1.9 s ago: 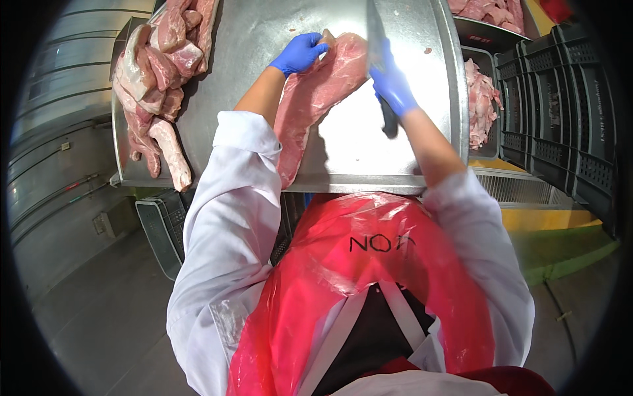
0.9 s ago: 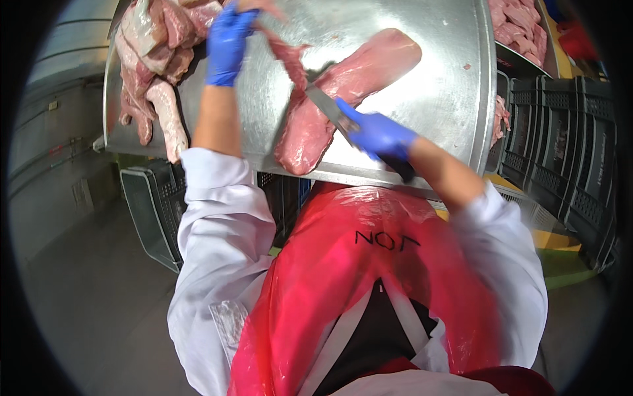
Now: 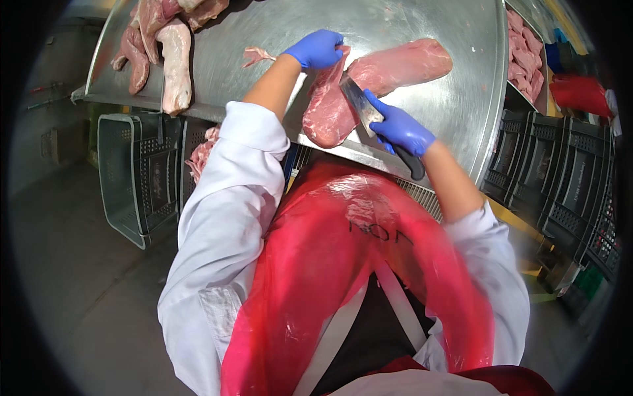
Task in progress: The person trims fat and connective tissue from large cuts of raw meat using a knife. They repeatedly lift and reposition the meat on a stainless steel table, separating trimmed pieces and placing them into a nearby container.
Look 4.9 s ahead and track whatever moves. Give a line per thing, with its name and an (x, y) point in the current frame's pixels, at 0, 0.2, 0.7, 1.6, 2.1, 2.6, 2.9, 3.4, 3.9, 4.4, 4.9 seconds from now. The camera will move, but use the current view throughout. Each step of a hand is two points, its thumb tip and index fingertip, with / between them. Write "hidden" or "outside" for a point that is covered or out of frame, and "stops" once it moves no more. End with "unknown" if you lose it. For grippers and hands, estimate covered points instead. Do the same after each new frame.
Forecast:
black-handled knife: (376, 125) (356, 108) (358, 154) (436, 134) (475, 177) (482, 174) (483, 170) (488, 177) (483, 165) (457, 135) (448, 108)
long pork loin: (368, 77) (374, 74) (362, 82) (386, 67) (388, 51) (391, 70) (409, 72) (425, 78) (412, 77) (407, 74) (421, 85)
ragged red meat strip: (334, 65) (336, 70) (267, 85) hidden hidden hidden hidden hidden hidden hidden hidden
left hand: (347, 54)/(340, 52) (345, 50)/(338, 46) (245, 47)/(243, 49) (316, 106)/(301, 73) (343, 54)/(351, 51) (381, 75)/(356, 60) (389, 52)/(388, 50) (408, 110)/(410, 91) (443, 87)/(438, 84) (445, 81)/(437, 79) (454, 69)/(449, 69)
right hand: (372, 117)/(365, 84) (346, 107)/(342, 79) (357, 155)/(338, 124) (438, 150)/(447, 120) (469, 190)/(484, 167) (478, 183)/(492, 161) (480, 179)/(494, 157) (482, 189)/(496, 168) (478, 167)/(492, 147) (455, 143)/(461, 119) (446, 113)/(448, 90)

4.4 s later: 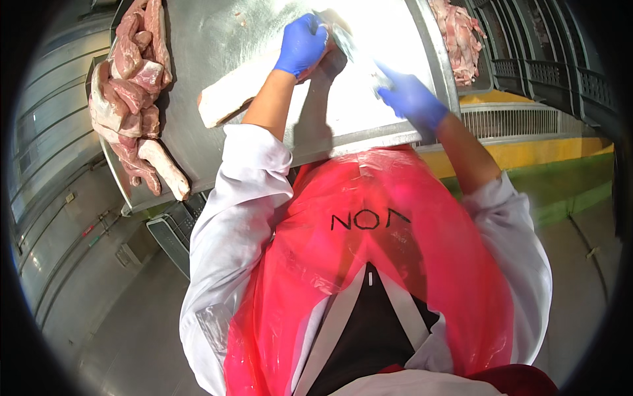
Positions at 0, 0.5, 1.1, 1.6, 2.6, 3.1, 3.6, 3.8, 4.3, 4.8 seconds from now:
black-handled knife: (372, 71) (344, 52) (339, 106) (306, 70) (260, 81) (265, 133) (226, 102) (228, 130) (213, 138) (263, 129)
long pork loin: (259, 77) (280, 71) (270, 73) (262, 70) (266, 66) stops
long strip of fat and meat: hidden hidden hidden hidden hidden hidden (144, 176) (139, 187) (133, 177) (257, 28)
left hand: (324, 28)/(317, 32) (313, 12)/(312, 16) outside/(280, 0) (234, 1)/(238, 2) unknown
right hand: (374, 83)/(366, 51) (341, 62)/(330, 35) (332, 102)/(322, 71) (302, 84)/(292, 53) (263, 98)/(253, 67) (261, 124)/(246, 99) (233, 120)/(228, 96) (228, 128)/(214, 110) (217, 158)/(206, 136) (272, 140)/(252, 109)

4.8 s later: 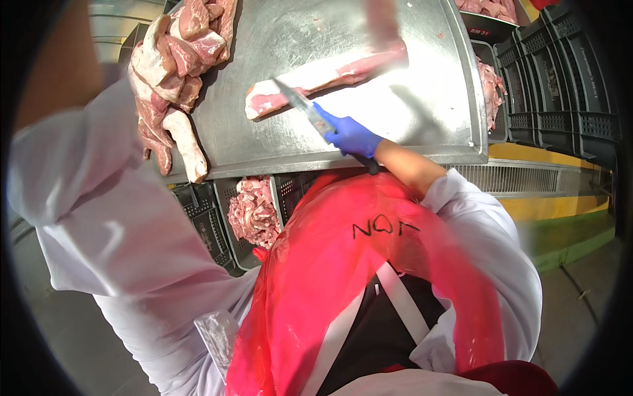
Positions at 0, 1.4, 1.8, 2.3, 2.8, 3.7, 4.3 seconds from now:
black-handled knife: (321, 122) (273, 103) (270, 119) (276, 94) (277, 114) (366, 77) (354, 81)
long pork loin: (326, 75) (326, 75) (326, 75) (326, 71) (318, 70) (314, 79) (318, 76)
small scrap of fat: hidden hidden hidden hidden (269, 124) (233, 199) hidden
left hand: outside (242, 146)/(240, 144) (244, 149)/(243, 150) (274, 118)/(275, 122) (272, 123)/(272, 127) (238, 197)/(236, 197) (278, 101)/(270, 93)
right hand: (328, 135)/(315, 101) (286, 107)/(272, 98) (275, 117)/(257, 103) (282, 101)/(267, 80) (293, 114)/(272, 111) (374, 95)/(367, 65) (353, 91)/(360, 60)

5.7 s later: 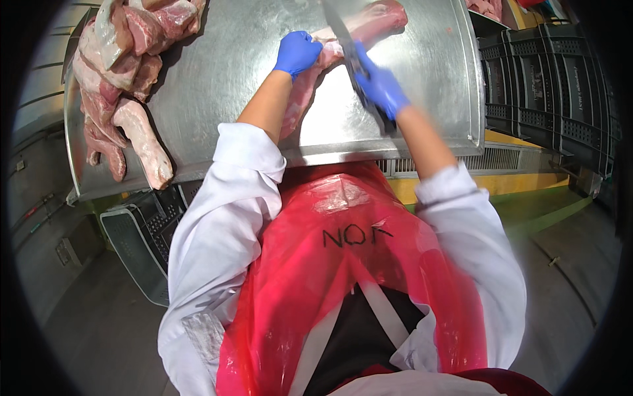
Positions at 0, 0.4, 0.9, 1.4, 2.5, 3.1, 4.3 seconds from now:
black-handled knife: (356, 64) (346, 81) (331, 87) (317, 72) (317, 123) (284, 127) (332, 98)
long pork loin: (324, 51) (322, 53) (308, 62) (297, 61) (297, 57) (300, 53) (300, 53)
thin strip of sinew: (322, 40) (323, 39) (316, 36) (302, 39) (242, 82) (206, 109) outside
left hand: (318, 44)/(310, 48) (320, 41)/(315, 46) (314, 34)/(311, 39) (295, 23)/(292, 27) (203, 39)/(204, 43) (143, 64)/(143, 65) unknown
right hand: (358, 76)/(360, 45) (344, 89)/(353, 57) (327, 91)/(336, 58) (308, 78)/(313, 50) (315, 115)/(297, 87) (286, 125)/(265, 102) (348, 116)/(323, 75)

